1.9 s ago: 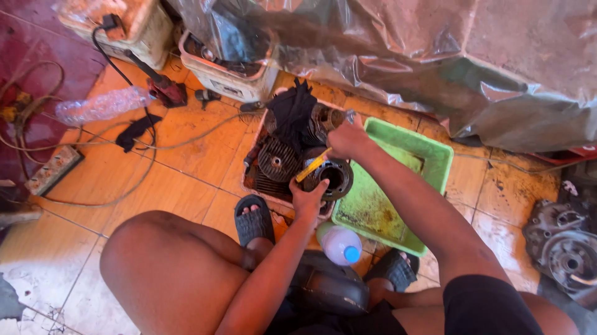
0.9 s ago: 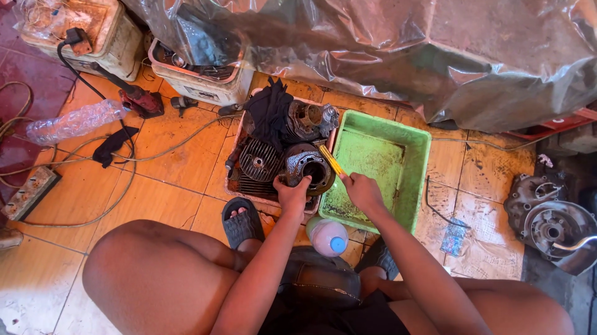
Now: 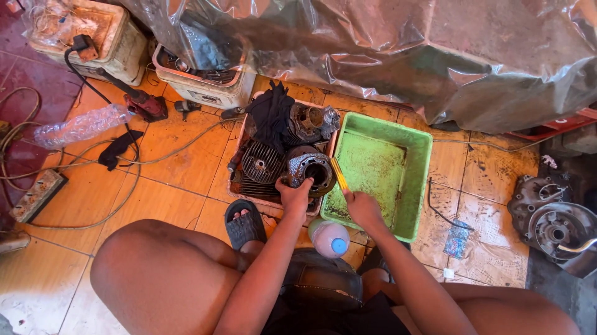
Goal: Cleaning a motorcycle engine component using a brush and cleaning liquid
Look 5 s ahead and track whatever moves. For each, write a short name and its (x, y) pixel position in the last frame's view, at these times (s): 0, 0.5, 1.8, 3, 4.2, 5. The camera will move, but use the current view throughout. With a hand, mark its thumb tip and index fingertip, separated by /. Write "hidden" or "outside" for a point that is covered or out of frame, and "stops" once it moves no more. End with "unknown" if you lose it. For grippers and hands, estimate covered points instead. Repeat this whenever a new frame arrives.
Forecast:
yellow-handled wire brush: (341, 181) (340, 192) (339, 190) (337, 197) (338, 176) (344, 176)
right hand: (344, 193)/(348, 209) (346, 207)/(349, 221) (345, 206)/(345, 223) (343, 213)/(346, 229) (341, 186)/(345, 205) (360, 183)/(369, 199)

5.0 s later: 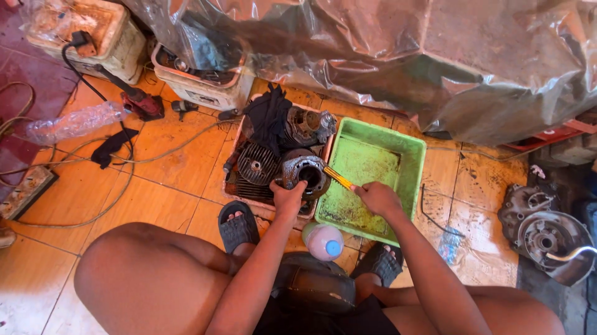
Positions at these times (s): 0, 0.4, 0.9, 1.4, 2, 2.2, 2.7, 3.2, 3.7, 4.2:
yellow-handled wire brush: (340, 180) (319, 160) (332, 156) (308, 157) (359, 187) stops
plastic bottle with blue cap: (322, 240) (322, 240) (322, 240) (322, 240) (322, 240) (322, 240) (322, 240) (312, 243) (356, 215) (380, 225)
left hand: (305, 180)/(277, 181) (307, 181)/(279, 182) (305, 179)/(275, 182) (305, 178)/(276, 180) (300, 180)/(271, 182) (302, 181)/(271, 182) (303, 183)/(274, 182) (302, 184)/(272, 179) (305, 181)/(277, 168) (308, 184)/(282, 173)
right hand: (356, 187)/(364, 204) (330, 164)/(342, 174) (346, 154)/(356, 159) (315, 158)/(325, 164) (355, 198)/(357, 203) (354, 199)/(356, 204) (350, 207)/(352, 200) (310, 248)/(310, 228) (353, 219)/(351, 197) (367, 228)/(381, 216)

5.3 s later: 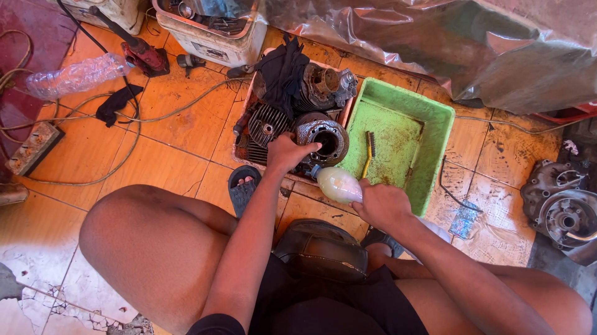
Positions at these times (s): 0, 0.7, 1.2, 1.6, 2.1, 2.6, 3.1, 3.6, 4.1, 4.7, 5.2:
plastic bottle with blue cap: (378, 205) (400, 196) (411, 198) (409, 197) (407, 197) (408, 197) (410, 193) (416, 190) (427, 177) (412, 195) (425, 194)
left hand: (321, 146)/(296, 138) (321, 146)/(341, 137) (336, 153)/(335, 139) (338, 138)/(335, 136) (333, 155)/(334, 153) (335, 152)/(339, 148) (326, 148)/(337, 139) (329, 157)/(335, 134) stops
right hand: (354, 204)/(365, 191) (379, 193)/(394, 182) (387, 196)/(400, 184) (383, 194)/(397, 180) (383, 193)/(397, 181) (382, 192)/(397, 181) (386, 189)/(396, 176) (395, 182)/(402, 169) (406, 160)/(402, 149) (387, 184)/(387, 178) (401, 185)/(400, 173)

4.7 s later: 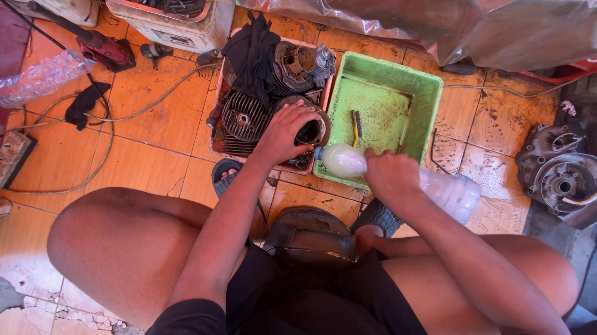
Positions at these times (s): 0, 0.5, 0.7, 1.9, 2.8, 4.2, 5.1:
yellow-handled wire brush: (356, 134) (356, 134) (356, 134) (356, 134) (356, 134) (315, 125) (292, 99)
plastic bottle with blue cap: (398, 178) (412, 175) (423, 154) (347, 188) (327, 201) stops
left hand: (312, 148)/(318, 117) (312, 145)/(319, 116) (313, 146)/(318, 116) (314, 147)/(321, 113) (301, 132)/(272, 111) (297, 137)/(273, 114) (292, 140)/(272, 114)
right hand: (372, 167)/(373, 161) (387, 167)/(387, 154) (399, 137)/(393, 127) (350, 198)/(350, 179) (355, 192)/(345, 179) (356, 167)/(344, 150) (350, 143)/(334, 127)

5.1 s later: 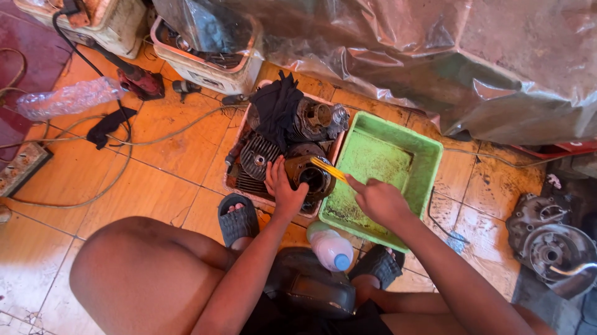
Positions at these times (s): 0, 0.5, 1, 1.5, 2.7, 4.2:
yellow-handled wire brush: (335, 173) (337, 191) (337, 202) (333, 208) (330, 177) (385, 177)
right hand: (359, 195)/(345, 178) (353, 226)/(346, 204) (352, 237)/(346, 215) (349, 243)/(343, 221) (334, 208)/(330, 189) (371, 206)/(377, 213)

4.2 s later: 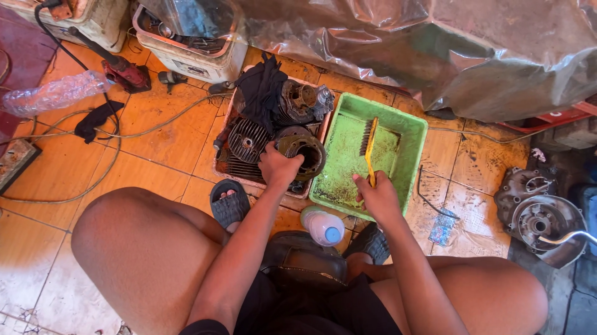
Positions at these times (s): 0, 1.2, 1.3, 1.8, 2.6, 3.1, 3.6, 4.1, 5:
yellow-handled wire brush: (369, 152) (347, 143) (343, 144) (335, 142) (318, 151) (318, 149) (374, 122) (365, 143) (350, 147)
finned engine cylinder block: (301, 155) (299, 156) (300, 159) (301, 163) (282, 173) (283, 173) (321, 137) (315, 166) (311, 162)
left hand: (300, 157)/(270, 144) (291, 179)/(288, 138) (294, 183)/(293, 144) (295, 185)/(291, 145) (255, 155)/(251, 151) (256, 154)/(257, 169) (300, 129)/(293, 126) (284, 159)/(283, 158) (296, 158)/(274, 149)
right hand: (357, 179)/(363, 187) (334, 157)/(339, 167) (336, 155)/(336, 166) (328, 148)/(326, 152) (299, 161)/(303, 166) (303, 164)/(308, 169) (351, 129)/(353, 136) (345, 151)/(346, 160) (329, 156)/(336, 162)

